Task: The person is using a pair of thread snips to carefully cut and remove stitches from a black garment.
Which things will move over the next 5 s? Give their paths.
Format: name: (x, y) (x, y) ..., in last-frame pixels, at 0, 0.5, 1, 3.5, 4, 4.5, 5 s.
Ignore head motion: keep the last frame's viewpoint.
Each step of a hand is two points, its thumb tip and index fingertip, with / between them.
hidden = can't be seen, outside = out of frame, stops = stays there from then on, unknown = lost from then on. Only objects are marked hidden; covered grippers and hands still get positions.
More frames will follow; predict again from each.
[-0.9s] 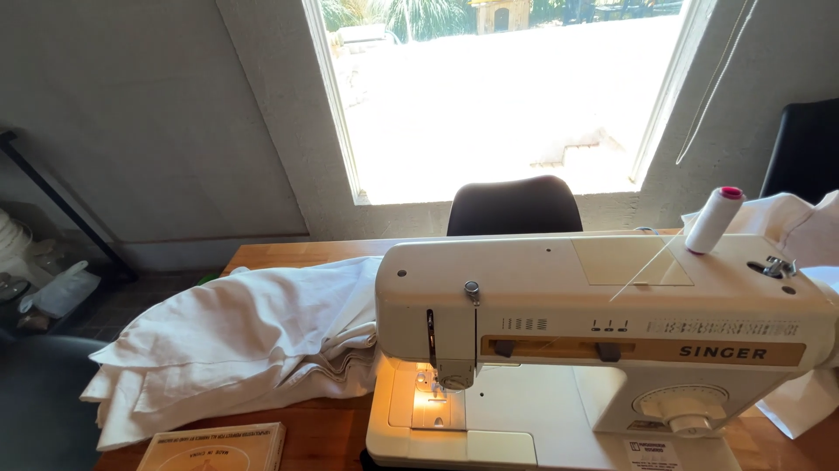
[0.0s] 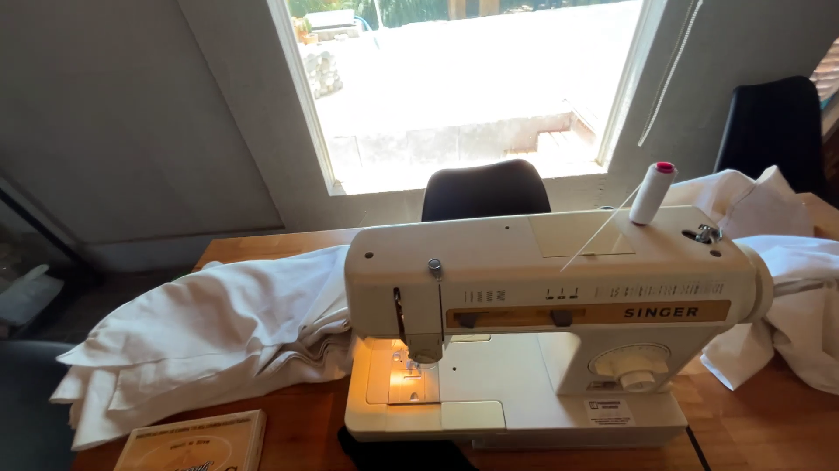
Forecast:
dark metal thread snips: hidden (600, 394) outside (552, 447) (550, 444) outside outside
right hand: (586, 461)/outside (576, 403)/(573, 385) (629, 466)/outside (571, 452)/outside (570, 453)/outside (606, 460)/outside outside

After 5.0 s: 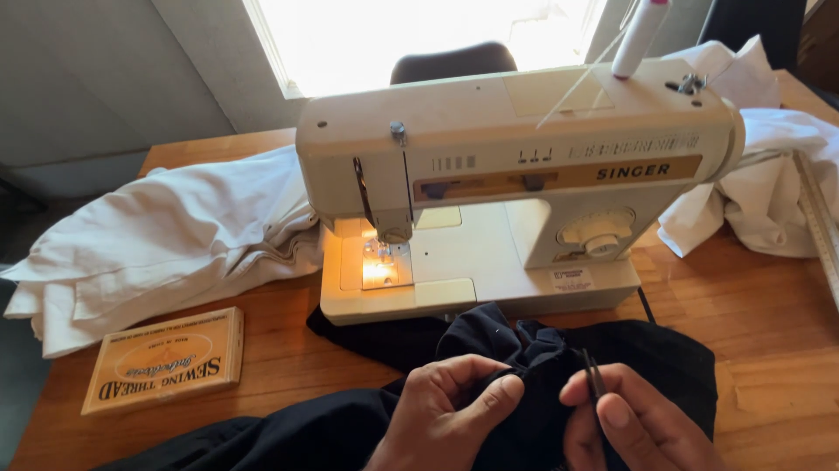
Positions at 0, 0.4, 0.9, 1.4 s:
black garment: (537, 399) (525, 439) (541, 439) (548, 443)
dark metal thread snips: (598, 392) (596, 459) outside outside
left hand: (522, 384)/(522, 392) outside (544, 458)/outside outside
right hand: (603, 401)/(565, 404) (598, 435)/(562, 460) outside outside

